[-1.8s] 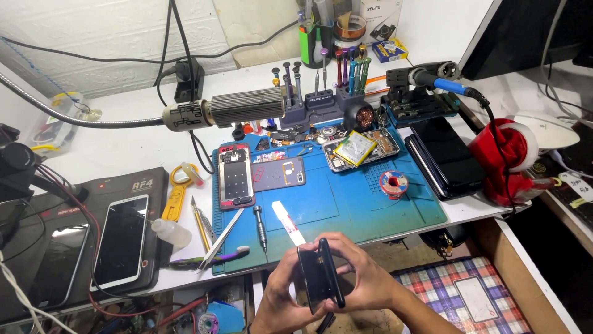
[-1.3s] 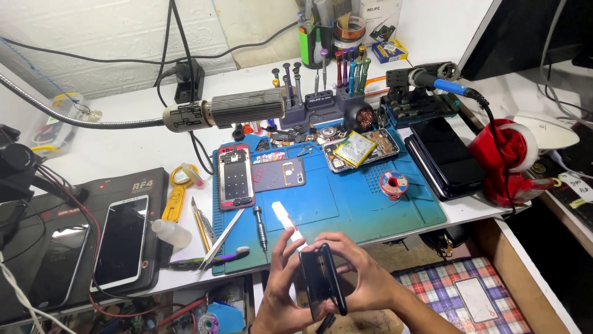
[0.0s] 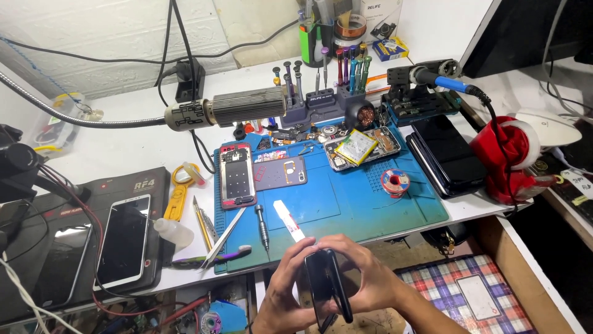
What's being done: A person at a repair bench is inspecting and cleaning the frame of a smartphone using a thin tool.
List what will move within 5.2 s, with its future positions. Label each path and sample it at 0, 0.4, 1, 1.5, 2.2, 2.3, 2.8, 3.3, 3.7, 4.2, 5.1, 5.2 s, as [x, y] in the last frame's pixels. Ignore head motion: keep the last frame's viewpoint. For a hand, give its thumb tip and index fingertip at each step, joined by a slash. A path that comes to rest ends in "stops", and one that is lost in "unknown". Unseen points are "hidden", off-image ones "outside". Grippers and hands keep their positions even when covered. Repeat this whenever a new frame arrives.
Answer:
black smartphone with loose screen: [329, 286] [345, 256] [337, 248] [327, 253] [320, 266] [319, 268] [299, 261] [313, 272] [324, 269] [346, 250] [383, 219] [383, 217]
left hand: [337, 307]/[318, 246] [338, 296]/[318, 241] [335, 290]/[318, 243] [311, 262]/[320, 256] [305, 270]/[318, 266] [306, 271]/[319, 272] [294, 252]/[306, 251] [305, 259]/[316, 253] [294, 256]/[319, 240] [289, 270]/[302, 244] [301, 267]/[316, 258] [301, 267]/[314, 257]
right hand: [327, 310]/[315, 248] [327, 304]/[312, 247] [331, 285]/[308, 248] [340, 269]/[306, 259] [345, 275]/[309, 268] [344, 277]/[302, 282] [335, 251]/[321, 253] [326, 257]/[307, 244] [336, 244]/[319, 242] [357, 226]/[328, 242] [409, 202]/[372, 196] [409, 199]/[371, 194]

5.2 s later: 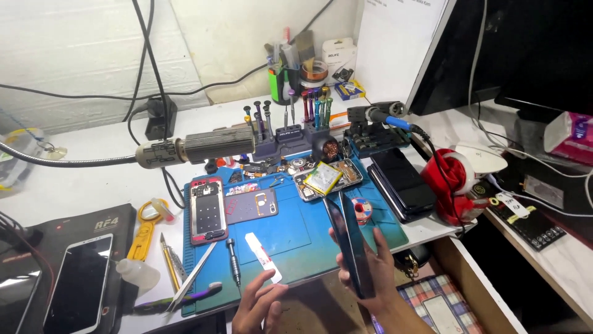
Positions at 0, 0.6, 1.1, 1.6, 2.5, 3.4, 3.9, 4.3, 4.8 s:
black smartphone with loose screen: [352, 246] [306, 285] [277, 290] [246, 290] [288, 294] [282, 297] [283, 297] [287, 299] [312, 278]
left hand: [276, 301]/[288, 290] [293, 293]/[291, 276] [258, 284]/[265, 261] [229, 280]/[253, 274] [276, 287]/[287, 280] [266, 284]/[276, 282] [267, 286]/[278, 283] [274, 288]/[284, 286] [253, 287]/[268, 269]
right hand: [374, 228]/[340, 224] [331, 262]/[314, 256] [333, 275]/[322, 234] [332, 273]/[323, 235] [308, 280]/[305, 246] [305, 297]/[294, 269] [303, 300]/[289, 276] [299, 301]/[285, 285] [323, 268]/[306, 263]

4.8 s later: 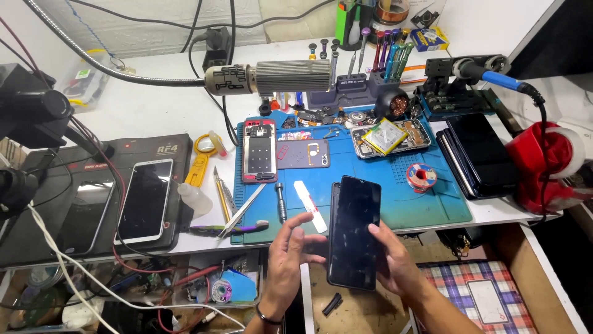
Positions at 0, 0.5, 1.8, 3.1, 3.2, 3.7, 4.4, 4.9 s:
black smartphone with loose screen: [355, 233] [366, 235] [340, 230] [356, 266] [357, 268] [357, 270] [354, 270] [352, 270]
left hand: [299, 229]/[313, 216] [300, 229]/[317, 222] [354, 268]/[333, 219] [352, 290]/[349, 237] [350, 292]/[348, 237] [347, 289]/[348, 231] stops
right hand: [369, 225]/[350, 217] [383, 224]/[354, 219] [342, 265]/[373, 196] [340, 305]/[345, 237] [343, 308]/[347, 236] [341, 293]/[347, 229] [337, 290]/[344, 227] [337, 298]/[342, 227]

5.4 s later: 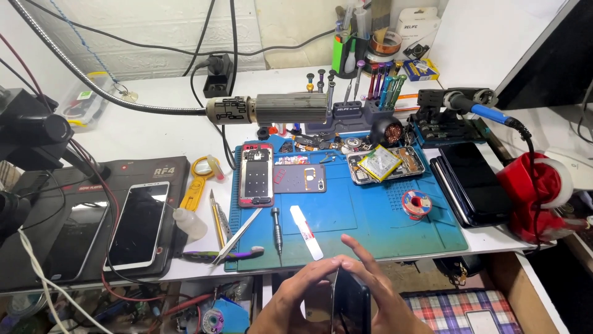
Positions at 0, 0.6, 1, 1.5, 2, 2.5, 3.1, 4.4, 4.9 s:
black smartphone with loose screen: [351, 302] [385, 289] [382, 286] [381, 286] [380, 284] [383, 285] [381, 282] [382, 282] [361, 292]
left hand: [338, 325]/[342, 261] [336, 310]/[309, 251] [339, 293]/[323, 259] [329, 300]/[327, 273] [330, 299]/[327, 273] [330, 300]/[326, 275] [333, 296]/[331, 279] [336, 294]/[334, 277] [339, 322]/[326, 248]
right hand: [336, 326]/[341, 263] [384, 252]/[375, 228] [344, 270]/[383, 247] [405, 280]/[399, 258] [397, 259]/[389, 251] [359, 287]/[379, 254] [342, 297]/[370, 248] [351, 286]/[369, 250] unknown

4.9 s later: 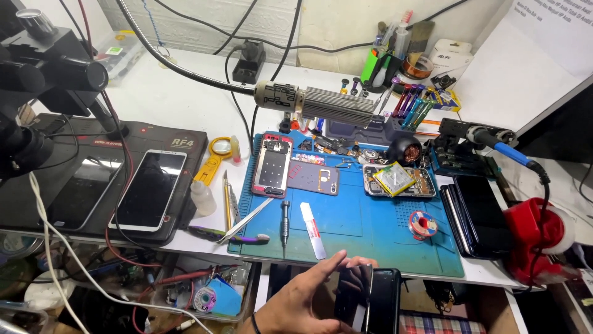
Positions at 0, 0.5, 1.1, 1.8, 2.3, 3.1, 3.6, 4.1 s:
black smartphone with loose screen: [373, 300] [365, 303] [360, 300] [358, 287] [356, 291] stops
left hand: [345, 326]/[345, 251] [342, 325]/[351, 268] [344, 323]/[350, 267] [345, 322]/[348, 260] [345, 325]/[347, 263] stops

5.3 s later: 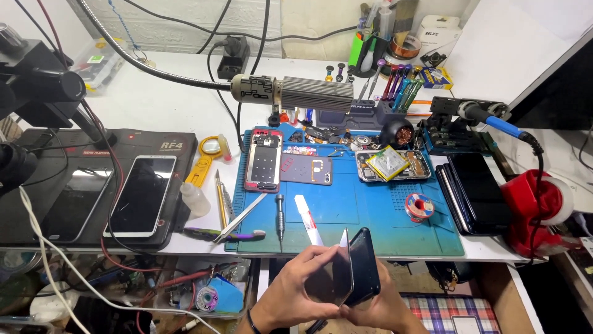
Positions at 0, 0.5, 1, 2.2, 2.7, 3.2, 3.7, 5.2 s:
black smartphone with loose screen: [356, 267] [359, 258] [386, 249] [341, 265] [341, 265] [343, 265] [343, 264] hidden
left hand: [340, 308]/[341, 244] [342, 307]/[337, 240] [329, 286]/[327, 230] [339, 283]/[343, 252] [338, 284]/[343, 252] [339, 284]/[341, 247] [341, 284]/[340, 244] unknown
right hand: [338, 305]/[342, 249] [336, 299]/[340, 248] [388, 273]/[365, 230] [333, 294]/[327, 251] [331, 297]/[327, 252] [328, 298]/[325, 246] [332, 300]/[330, 247] unknown

